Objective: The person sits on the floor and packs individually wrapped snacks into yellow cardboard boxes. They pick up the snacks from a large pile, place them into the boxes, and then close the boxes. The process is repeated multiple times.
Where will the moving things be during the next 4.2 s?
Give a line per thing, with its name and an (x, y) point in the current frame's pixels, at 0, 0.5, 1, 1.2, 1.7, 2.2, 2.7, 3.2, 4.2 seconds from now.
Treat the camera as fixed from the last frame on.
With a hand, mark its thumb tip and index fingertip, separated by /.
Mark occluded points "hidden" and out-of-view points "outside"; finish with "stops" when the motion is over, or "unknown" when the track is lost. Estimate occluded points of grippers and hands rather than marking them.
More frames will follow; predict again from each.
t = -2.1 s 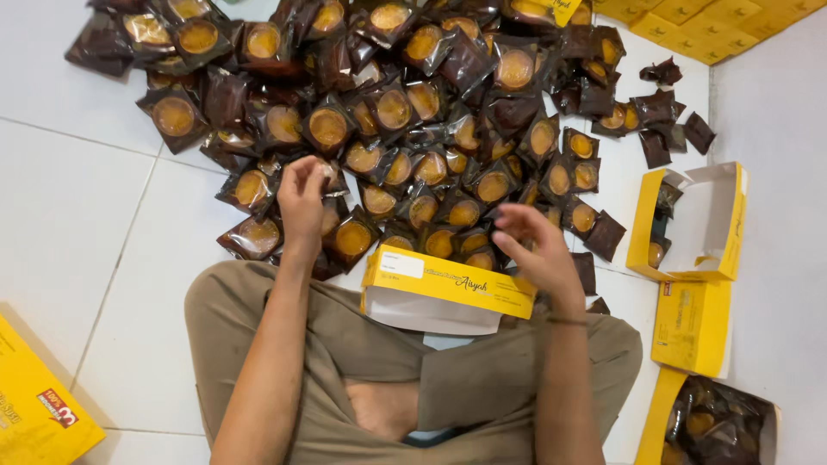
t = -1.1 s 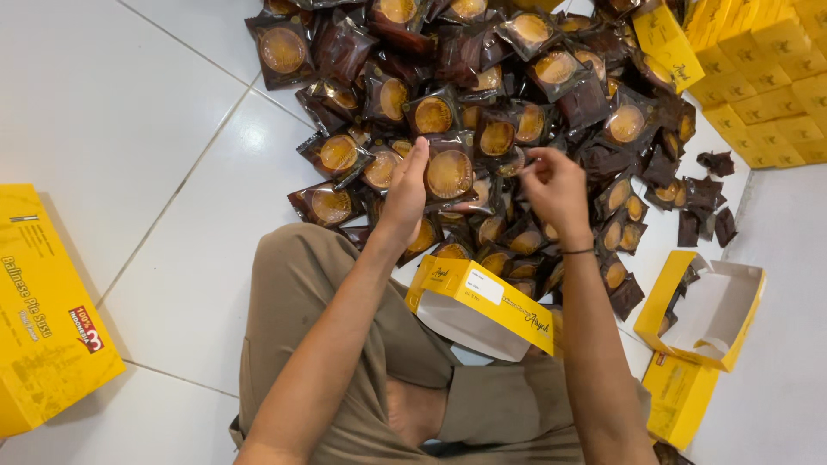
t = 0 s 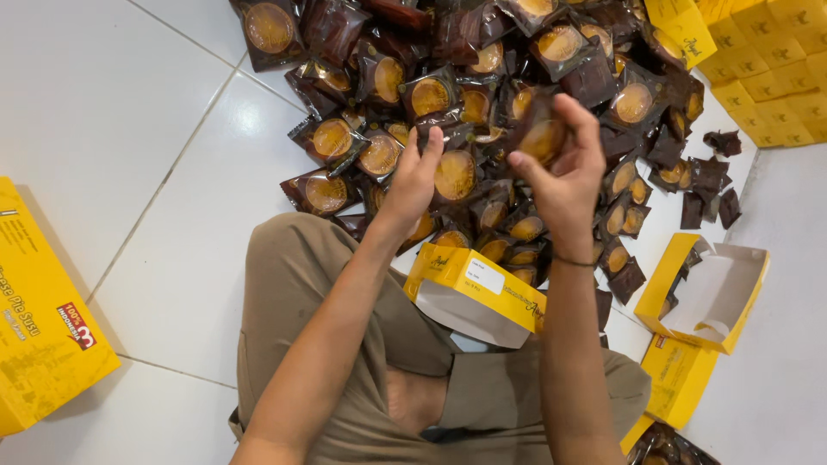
yellow cardboard snack box: (476, 294) (476, 294) (476, 294) (476, 294) (510, 303) (480, 299) stops
stack of brown-wrapped pies: (451, 172) (455, 173) (476, 191) (493, 258) (474, 305) (438, 299) stops
stack of brown-wrapped pies: hidden hidden hidden hidden hidden (454, 184) (422, 154) (417, 142) (473, 204)
left hand: (435, 147)/(432, 140) (430, 152)/(443, 126) (422, 148)/(451, 148) (432, 148)/(501, 186) (452, 327)/(473, 256) (473, 210)/(460, 174) (448, 174)/(440, 160) (439, 143)/(428, 133) (468, 176)/(482, 134)
right hand: (509, 160)/(560, 105) (513, 201)/(557, 153) (460, 205)/(506, 154) (486, 279)/(521, 211) (448, 290)/(460, 284) (507, 273)/(489, 250) (460, 154)/(465, 138) (479, 106)/(466, 112) (472, 219)/(511, 178)

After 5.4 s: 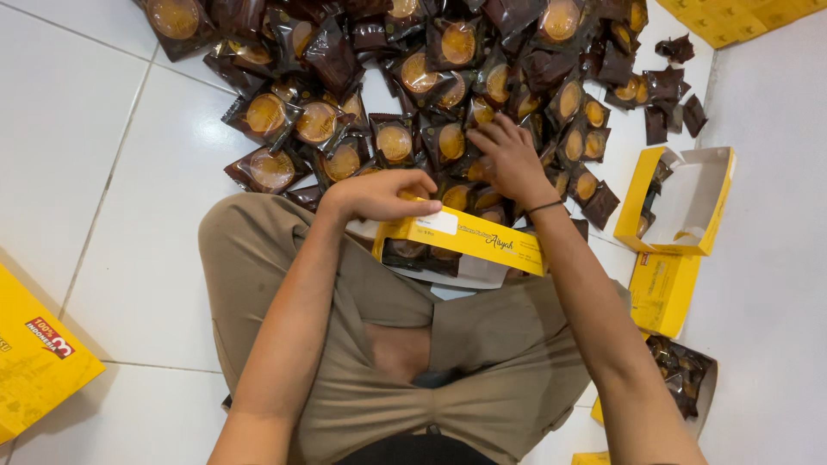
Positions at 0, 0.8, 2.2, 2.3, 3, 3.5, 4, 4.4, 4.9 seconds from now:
stack of brown-wrapped pies: hidden (389, 120) (380, 108) (380, 114) (384, 124) (384, 135) (360, 124) (359, 140) (371, 151)
single brown-wrapped pie: hidden hidden (467, 116) (507, 123) (404, 127) (439, 138) (584, 286) (630, 366) (689, 403)
left hand: (443, 216)/(437, 202) (396, 116)/(387, 112) (351, 88)/(370, 79) (346, 91)/(366, 79) (372, 106)/(393, 110) (367, 115)/(376, 115) (346, 94)/(346, 120) (358, 112)/(362, 111) (376, 124)/(370, 120)
right hand: (483, 175)/(466, 136) (425, 138)/(410, 116) (455, 162)/(506, 106) (487, 160)/(527, 103) (379, 156)/(451, 100) (441, 162)/(460, 116) (592, 297)/(593, 274) (633, 378)/(637, 375) (655, 390)/(690, 405)

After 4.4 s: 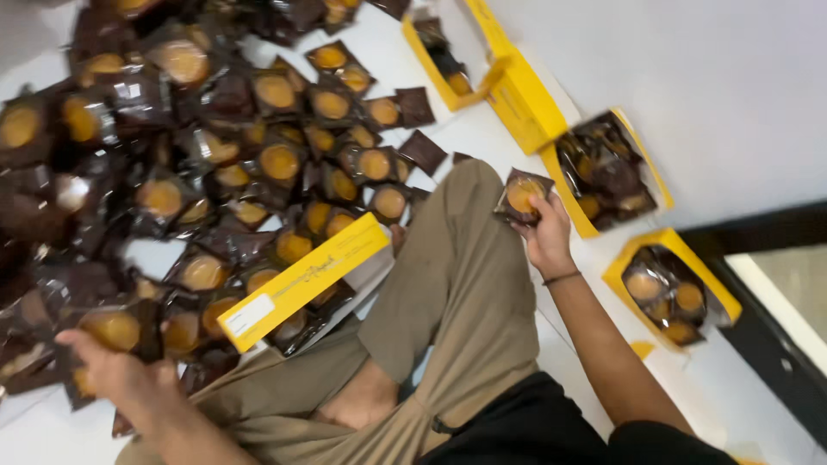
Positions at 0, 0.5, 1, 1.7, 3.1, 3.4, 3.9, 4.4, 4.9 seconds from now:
stack of brown-wrapped pies: (111, 336) (118, 339) (122, 323) (120, 335) (109, 355) (147, 331) (273, 317) (357, 280) (352, 277)
single brown-wrapped pie: (523, 198) (601, 162) hidden hidden hidden hidden hidden hidden hidden
left hand: (61, 338)/(96, 312) (71, 338)/(96, 318) (131, 314)/(102, 323) (115, 318)/(121, 304) (54, 347)/(95, 305) (106, 331)/(112, 288) (206, 378)/(162, 312) (259, 348)/(211, 284) (271, 361)/(227, 287)
right hand: (533, 204)/(536, 196) (570, 183)/(606, 161) (319, 201)/(310, 185) (166, 388)/(82, 356) (174, 295)/(172, 254) (155, 313)/(154, 296) (272, 319)/(255, 265) (350, 293)/(379, 252) (325, 337)/(332, 278)

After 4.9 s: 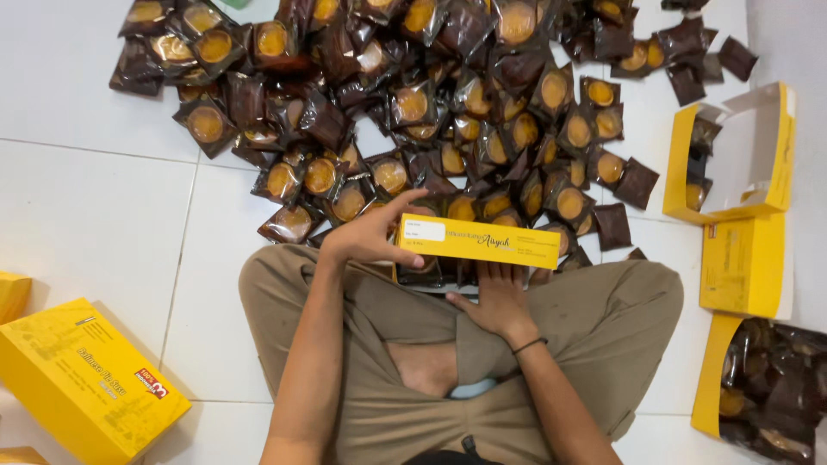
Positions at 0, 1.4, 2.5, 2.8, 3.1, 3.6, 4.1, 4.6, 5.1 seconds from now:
yellow cardboard snack box: (476, 249) (468, 241) outside outside stops
yellow cardboard snack box: (90, 381) (90, 381) (90, 381) (90, 381) (90, 381) (86, 388) (324, 217) (453, 251) (379, 263)
left hand: (422, 281)/(429, 203) (442, 284)/(442, 231) (346, 172)/(368, 167) (353, 175)/(375, 173) (359, 210)/(357, 201) (113, 394)/(41, 452) (372, 310)/(383, 293) (429, 312)/(351, 293) (339, 303)/(352, 277)
right hand: (445, 296)/(479, 259) (503, 261)/(539, 214) (471, 25)/(469, 37) (419, 247)/(414, 240) (411, 274)/(404, 254) (406, 272)/(401, 249) (476, 279)/(489, 238) (531, 229)/(516, 204) (467, 229)/(493, 179)

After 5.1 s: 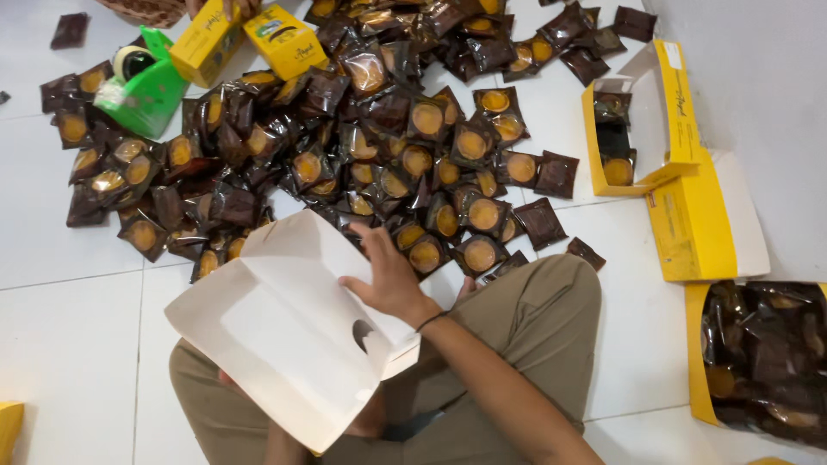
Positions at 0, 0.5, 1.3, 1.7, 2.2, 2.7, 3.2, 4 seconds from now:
yellow cardboard snack box: (297, 329) (337, 284) (368, 277) (368, 277) (368, 277) (368, 277) (368, 277) (359, 278)
stack of brown-wrapped pies: hidden hidden hidden (290, 249) (250, 256) (234, 268) (287, 246) (380, 306)
left hand: (271, 376)/(285, 347) (234, 335)/(260, 287) (366, 269)/(361, 251) (312, 251)/(312, 242) (284, 245)/(289, 236) (229, 254)/(282, 236) (315, 260)/(300, 227) (318, 277)/(292, 257)
right hand: (340, 285)/(352, 233) (363, 278)/(337, 261) (448, 185)/(450, 174) (391, 186)/(405, 167) (378, 189)/(398, 140) (389, 202)/(402, 176) (330, 206)/(338, 218) (394, 303)/(424, 268)

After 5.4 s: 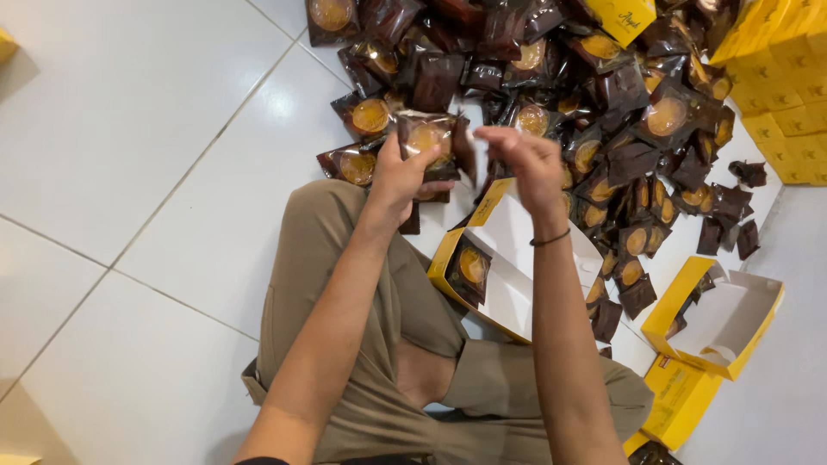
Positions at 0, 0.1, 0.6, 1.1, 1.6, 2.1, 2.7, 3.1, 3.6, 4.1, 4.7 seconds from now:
yellow cardboard snack box: (514, 262) (514, 262) (514, 262) (514, 262) (514, 262) (514, 262) (538, 265) stops
stack of brown-wrapped pies: (426, 142) (440, 145) (411, 123) (451, 147) (473, 176) (478, 184) (527, 304) (494, 275) (494, 275) (494, 275) hidden
stack of brown-wrapped pies: hidden hidden hidden hidden hidden hidden hidden (592, 319) (600, 327) (565, 298) (581, 299)
left hand: (437, 151)/(426, 140) (453, 156)/(445, 135) (430, 133)/(407, 121) (449, 133)/(456, 126) (452, 162)/(472, 154) (440, 167)/(468, 158) (509, 258)/(484, 206) (438, 211)/(446, 187) (545, 295)/(546, 286) (549, 301)/(569, 274) (552, 271)/(582, 272)
right hand: (504, 146)/(487, 139) (526, 127)/(523, 101) (470, 132)/(459, 134) (469, 200)/(500, 157) (491, 217)/(477, 215) (490, 222)/(478, 221) (529, 313)/(554, 307) (512, 283)/(518, 269) (595, 333)/(596, 329) (622, 298)/(633, 288) (563, 290)/(585, 277)

